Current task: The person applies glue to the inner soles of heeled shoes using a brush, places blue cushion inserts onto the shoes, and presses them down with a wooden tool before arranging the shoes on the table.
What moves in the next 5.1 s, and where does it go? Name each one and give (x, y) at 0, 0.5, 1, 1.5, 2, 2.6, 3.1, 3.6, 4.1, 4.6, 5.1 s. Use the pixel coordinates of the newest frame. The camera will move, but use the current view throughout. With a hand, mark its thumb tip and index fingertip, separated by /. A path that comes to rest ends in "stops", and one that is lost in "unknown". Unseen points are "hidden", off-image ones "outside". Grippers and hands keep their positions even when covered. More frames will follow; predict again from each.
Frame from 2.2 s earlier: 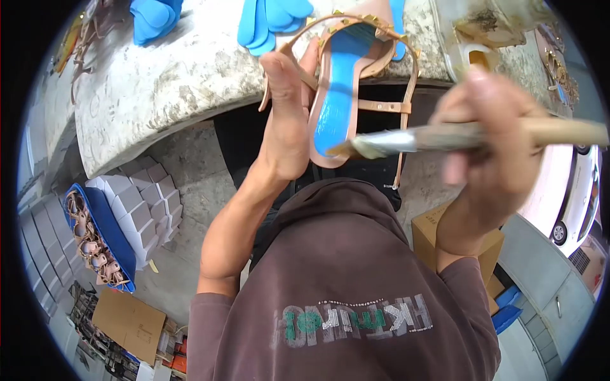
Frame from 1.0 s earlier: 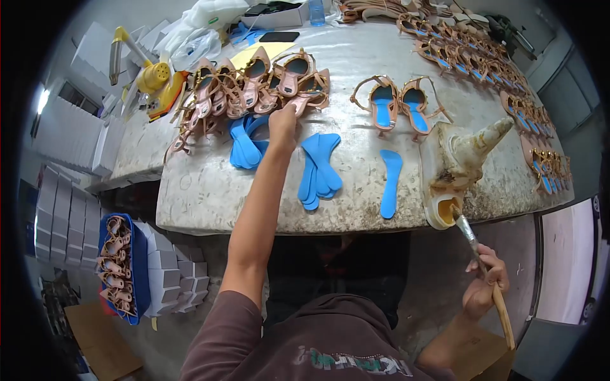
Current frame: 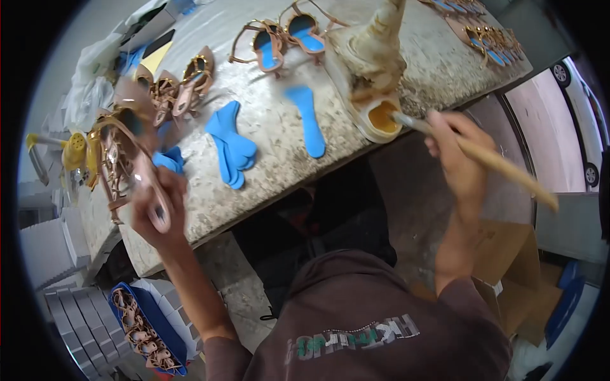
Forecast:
wooden-handled glue brush: (472, 150) (493, 142) (344, 192) (318, 171) (304, 195) (302, 229) (289, 197) (319, 234) (300, 227) (303, 252) (349, 243)
pink studded heeled shoe: (138, 162) (279, 189) (277, 196) (268, 202) (262, 207) (260, 214) (258, 206) (255, 198) (263, 193) (257, 202) (251, 204)
left hand: (144, 199)/(156, 168) (284, 211)/(275, 184) (244, 193)/(276, 181) (219, 207)/(269, 177) (203, 209)/(267, 174) (212, 191)/(251, 169) (210, 196)/(258, 166) (227, 218)/(252, 182) (220, 224)/(255, 184) (225, 225)/(248, 186) (209, 221)/(246, 183)
right hand: (433, 115)/(429, 120) (494, 123)/(475, 126) (307, 169)/(313, 169) (281, 163)/(292, 165) (298, 176)/(302, 184) (299, 223)/(310, 211) (286, 202)/(286, 187) (323, 261)/(317, 232) (275, 192)/(276, 187) (303, 251)/(304, 243) (380, 294)/(361, 264)

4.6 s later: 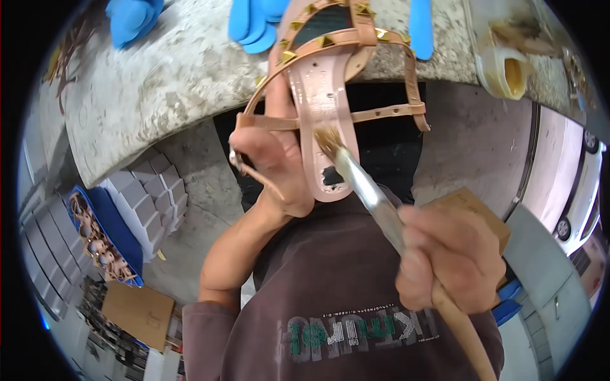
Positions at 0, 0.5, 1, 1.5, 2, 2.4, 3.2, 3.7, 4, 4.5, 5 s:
wooden-handled glue brush: (412, 250) (491, 265) outside hidden (321, 52) (314, 72) (323, 153) (324, 91) (593, 221) (601, 213) (542, 230)
pink studded heeled shoe: (322, 95) (303, 99) (110, 153) (291, 110) (299, 128) (300, 119) (283, 130) (302, 127) (330, 81) (378, 66) (365, 92)
blue cushion insert: outside outside outside hidden (319, 109) (319, 117) (315, 108) (319, 112) (323, 99) (349, 98) (351, 125)
left hand: (227, 143)/(278, 54) (182, 125)/(278, 48) (82, 245)/(108, 129) (226, 66)/(343, 82) (305, 145)/(332, 105) (331, 177)/(335, 113) (340, 165)/(342, 135) (338, 163)/(341, 128) (347, 175)/(335, 106) (291, 91)/(353, 105) (227, 120)/(328, 47)
right hand: (408, 245)/(418, 231) (509, 358)/(503, 313) outside unknown

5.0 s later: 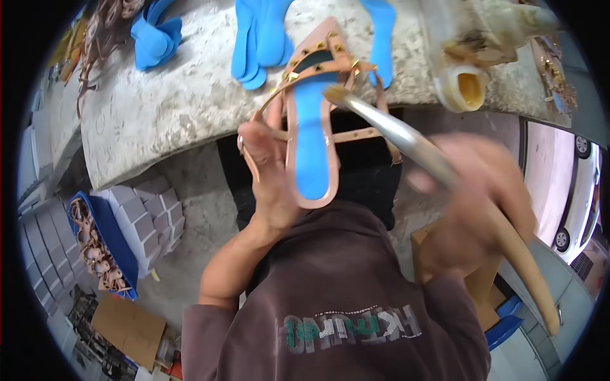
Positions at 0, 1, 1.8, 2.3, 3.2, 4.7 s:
wooden-handled glue brush: (462, 190) (362, 145) (543, 249) hidden (596, 137) (558, 183)
pink studded heeled shoe: (313, 114) (279, 136) outside hidden outside hidden
pink studded heeled shoe: outside outside outside outside outside (318, 108)
blue cushion insert: (311, 138) (276, 147) (352, 55) hidden outside hidden
left hand: (231, 130)/(301, 86) (182, 135)/(292, 82) (211, 208)/(288, 35) outside outside (334, 132)/(329, 102)
right hand: (449, 156)/(451, 146) (372, 174)/(346, 165) (543, 174)/(545, 140) unknown

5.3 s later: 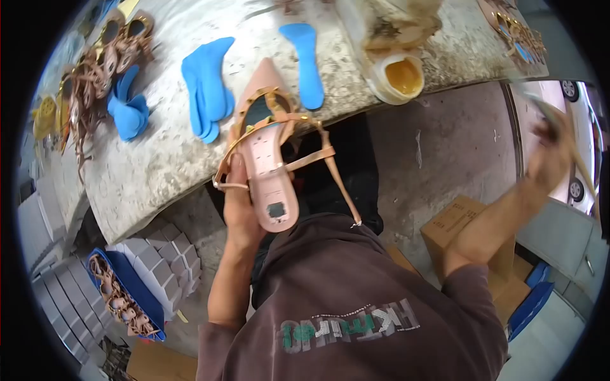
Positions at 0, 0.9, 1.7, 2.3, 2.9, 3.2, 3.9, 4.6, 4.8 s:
wooden-handled glue brush: (562, 138) (337, 125) (301, 215) (331, 131) (328, 229) (311, 196) (320, 225) (226, 48) (228, 34)
pink studded heeled shoe: (267, 148) (259, 156) (251, 166) (247, 165) (260, 143) (263, 136) (255, 153) (130, 197) (121, 174)
left hand: (230, 156)/(261, 138) (203, 144)/(250, 118) (185, 137)/(230, 111) (193, 141)/(252, 107) (201, 179)/(242, 130) (204, 184)/(237, 133) (198, 171)/(240, 129) (116, 211)/(129, 162) (195, 111)/(229, 88)
right hand: (560, 119)/(547, 106) (286, 102)/(294, 118) (299, 204)/(310, 200) (301, 156)/(311, 140) (311, 232)/(316, 212) (287, 149)/(287, 139) (311, 233)/(312, 222) (211, 58)/(205, 52) (213, 35)/(213, 30)

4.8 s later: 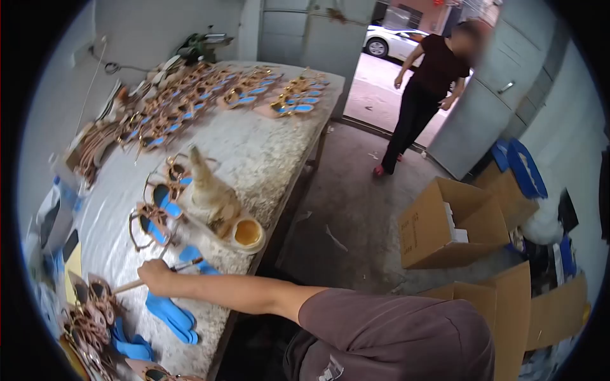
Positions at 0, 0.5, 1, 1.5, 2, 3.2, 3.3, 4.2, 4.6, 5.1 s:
wooden-handled glue brush: (157, 276) (181, 232) (198, 312) (196, 316) (227, 334) (219, 314) (240, 319) (295, 213) (246, 304) (231, 299)
pink studded heeled shoe: (157, 373) (206, 316) (211, 326) (211, 326) (213, 320) (205, 323) (208, 322) (211, 315) (213, 317) (215, 326)
blue cushion insert: (172, 309) (177, 236) (227, 333) (228, 330) (225, 323) (221, 324) (225, 326) (229, 329) (229, 322) (231, 331)
left hand: (174, 326)/(181, 307) (195, 336)/(209, 320) (206, 340)/(218, 326) (233, 344)/(221, 325) (240, 346)/(231, 331) (234, 344)/(225, 329) (233, 341)/(222, 325) (193, 330)/(213, 309) (189, 321)/(206, 302) (195, 329)/(204, 309)
right hand: (151, 281)/(148, 278) (186, 252)/(176, 237) (207, 317)/(201, 311) (205, 315)/(200, 308) (224, 328)/(217, 322) (219, 308)/(215, 305) (247, 320)/(229, 322) (292, 202)/(286, 207) (244, 299)/(240, 293) (213, 304)/(216, 305)

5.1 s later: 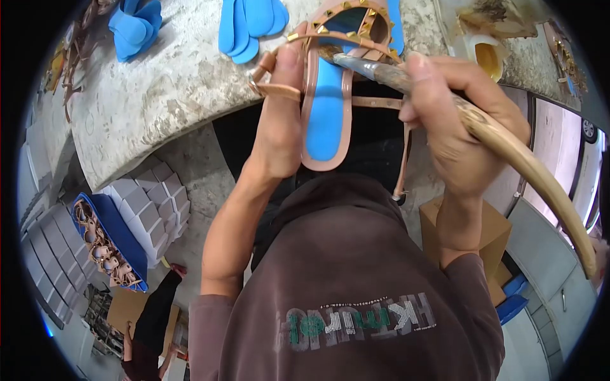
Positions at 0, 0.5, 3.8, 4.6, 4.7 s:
wooden-handled glue brush: (472, 119) (443, 158) hidden (527, 81) (528, 75)
pink studded heeled shoe: (332, 81) (342, 85) hidden (146, 33) (168, 4)
blue cushion insert: (326, 107) (340, 104) hidden (156, 100) (174, 64)
left hand: (289, 49)/(341, 36) (270, 45)/(349, 47) unknown
right hand: (416, 64)/(414, 71) (405, 69)/(404, 78) unknown

